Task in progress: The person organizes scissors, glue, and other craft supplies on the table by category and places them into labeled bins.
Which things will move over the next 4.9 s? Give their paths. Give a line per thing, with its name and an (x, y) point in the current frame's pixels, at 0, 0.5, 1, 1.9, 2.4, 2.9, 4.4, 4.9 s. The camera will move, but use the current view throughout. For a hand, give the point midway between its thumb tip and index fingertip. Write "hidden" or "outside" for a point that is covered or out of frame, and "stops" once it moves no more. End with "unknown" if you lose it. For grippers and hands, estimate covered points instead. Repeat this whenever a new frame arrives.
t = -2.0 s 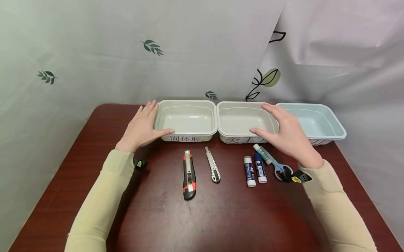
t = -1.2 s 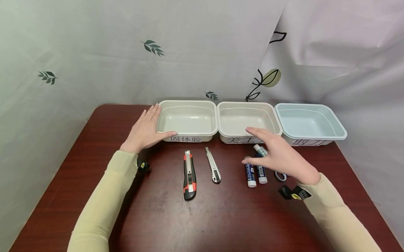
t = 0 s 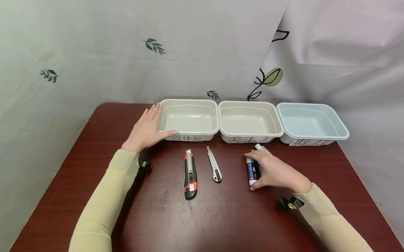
blue glue stick with white ends: (251, 171) (251, 170) (249, 165) (242, 155) (236, 140) (225, 126) (169, 125) (169, 125)
right hand: (246, 172) (246, 170) (245, 164) (237, 154) (230, 140) (220, 125) (208, 110) (215, 112)

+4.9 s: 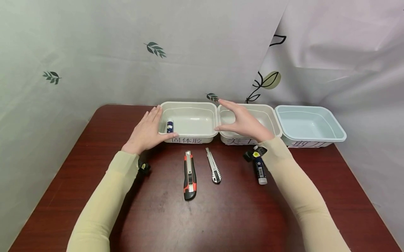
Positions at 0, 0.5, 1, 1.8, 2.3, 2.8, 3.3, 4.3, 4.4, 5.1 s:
right hand: (214, 114) (223, 120) (232, 128) (249, 140) (258, 149) (261, 161) (258, 168) stops

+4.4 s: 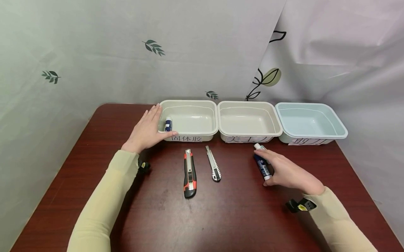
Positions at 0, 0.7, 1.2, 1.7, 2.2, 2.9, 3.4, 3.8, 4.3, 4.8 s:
glue stick with dark blue cap: (263, 167) (260, 167) (247, 167) (243, 167) (243, 166) (233, 155) (224, 140) (219, 124) (214, 112) (185, 118)
right hand: (259, 168) (258, 167) (243, 168) (238, 167) (237, 166) (227, 156) (218, 141) (214, 124) (208, 111) (207, 108)

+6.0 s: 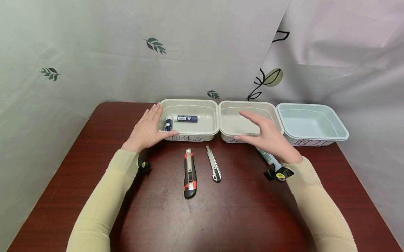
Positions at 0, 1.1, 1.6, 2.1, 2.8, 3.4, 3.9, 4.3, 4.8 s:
right hand: (235, 124) (259, 134) (265, 140) (268, 146) (266, 153) (261, 156) (258, 155) stops

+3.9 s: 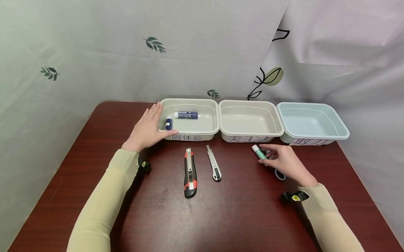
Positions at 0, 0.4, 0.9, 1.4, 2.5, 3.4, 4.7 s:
green and white glue stick: (260, 154) (257, 154) (258, 154) (256, 153) (240, 152) (227, 139) (205, 123)
right hand: (258, 155) (256, 155) (255, 155) (254, 155) (237, 154) (224, 140) (205, 105)

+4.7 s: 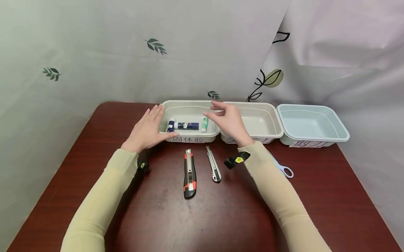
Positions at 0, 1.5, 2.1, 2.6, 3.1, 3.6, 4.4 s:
right hand: (205, 106) (240, 109) (251, 116) (246, 127) (230, 139) (215, 152) (206, 163)

